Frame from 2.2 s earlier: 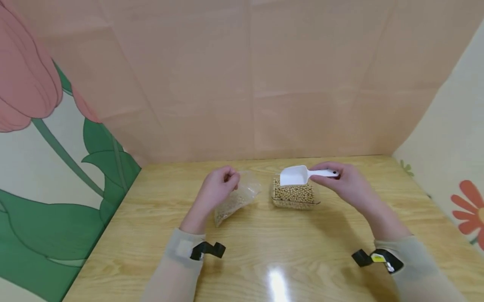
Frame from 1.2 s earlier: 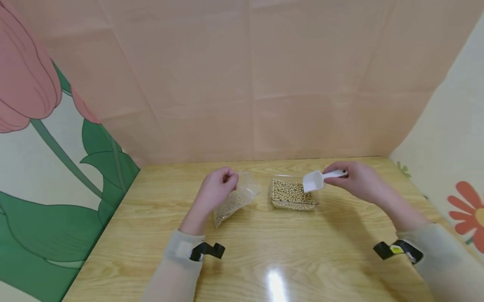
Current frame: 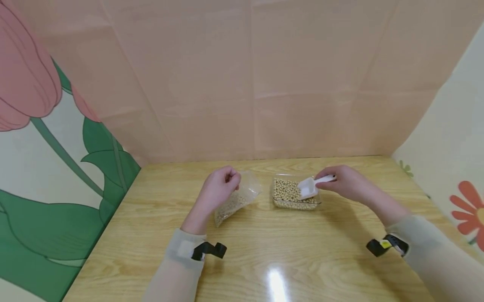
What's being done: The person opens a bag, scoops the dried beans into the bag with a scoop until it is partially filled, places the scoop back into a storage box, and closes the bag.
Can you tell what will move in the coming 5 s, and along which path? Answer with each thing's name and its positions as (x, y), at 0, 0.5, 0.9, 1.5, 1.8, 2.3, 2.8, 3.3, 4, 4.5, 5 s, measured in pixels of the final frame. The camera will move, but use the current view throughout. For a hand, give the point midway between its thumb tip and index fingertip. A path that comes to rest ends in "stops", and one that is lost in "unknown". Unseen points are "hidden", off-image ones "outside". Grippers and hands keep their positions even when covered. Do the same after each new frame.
white plastic scoop: (312, 186) (305, 189) (303, 190) (300, 190) (299, 189) (302, 186) (305, 179) (296, 176) (273, 179) (266, 182) (264, 182)

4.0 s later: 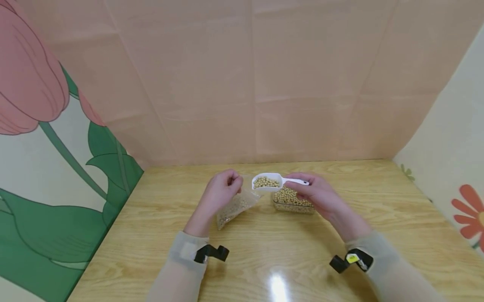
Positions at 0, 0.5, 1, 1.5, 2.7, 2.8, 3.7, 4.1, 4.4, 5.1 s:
white plastic scoop: (274, 182) (267, 184) (265, 184) (263, 185) (308, 182) (311, 184) (315, 190) (310, 194) (307, 195) (300, 196)
right hand: (294, 182) (284, 183) (280, 183) (277, 183) (327, 182) (329, 184) (330, 188) (324, 191) (321, 193) (314, 195)

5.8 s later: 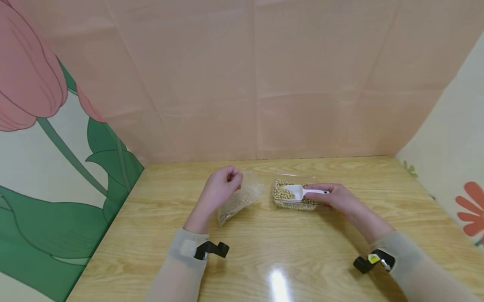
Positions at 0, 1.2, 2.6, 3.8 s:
white plastic scoop: (299, 193) (302, 183) (268, 181) (261, 179)
right hand: (314, 193) (324, 186) (288, 179) (275, 177)

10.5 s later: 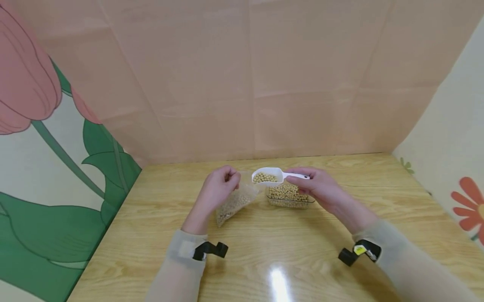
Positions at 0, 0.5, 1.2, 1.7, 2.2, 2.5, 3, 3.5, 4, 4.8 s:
white plastic scoop: (274, 176) (264, 180) (260, 181) (262, 180) (282, 175) (296, 177) (309, 178) (311, 181) (308, 186) (300, 192)
right hand: (294, 177) (282, 179) (275, 179) (278, 177) (300, 174) (314, 176) (326, 177) (326, 179) (321, 182) (314, 189)

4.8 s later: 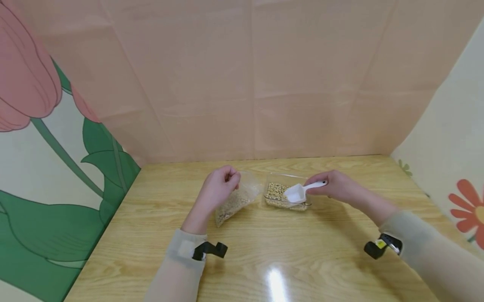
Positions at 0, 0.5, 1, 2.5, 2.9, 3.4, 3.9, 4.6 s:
white plastic scoop: (299, 192) (292, 192) (289, 193) (287, 192) (289, 191) (292, 182) (278, 178) (261, 180)
right hand: (313, 190) (305, 190) (303, 192) (304, 189) (306, 189) (312, 183) (298, 178) (277, 179)

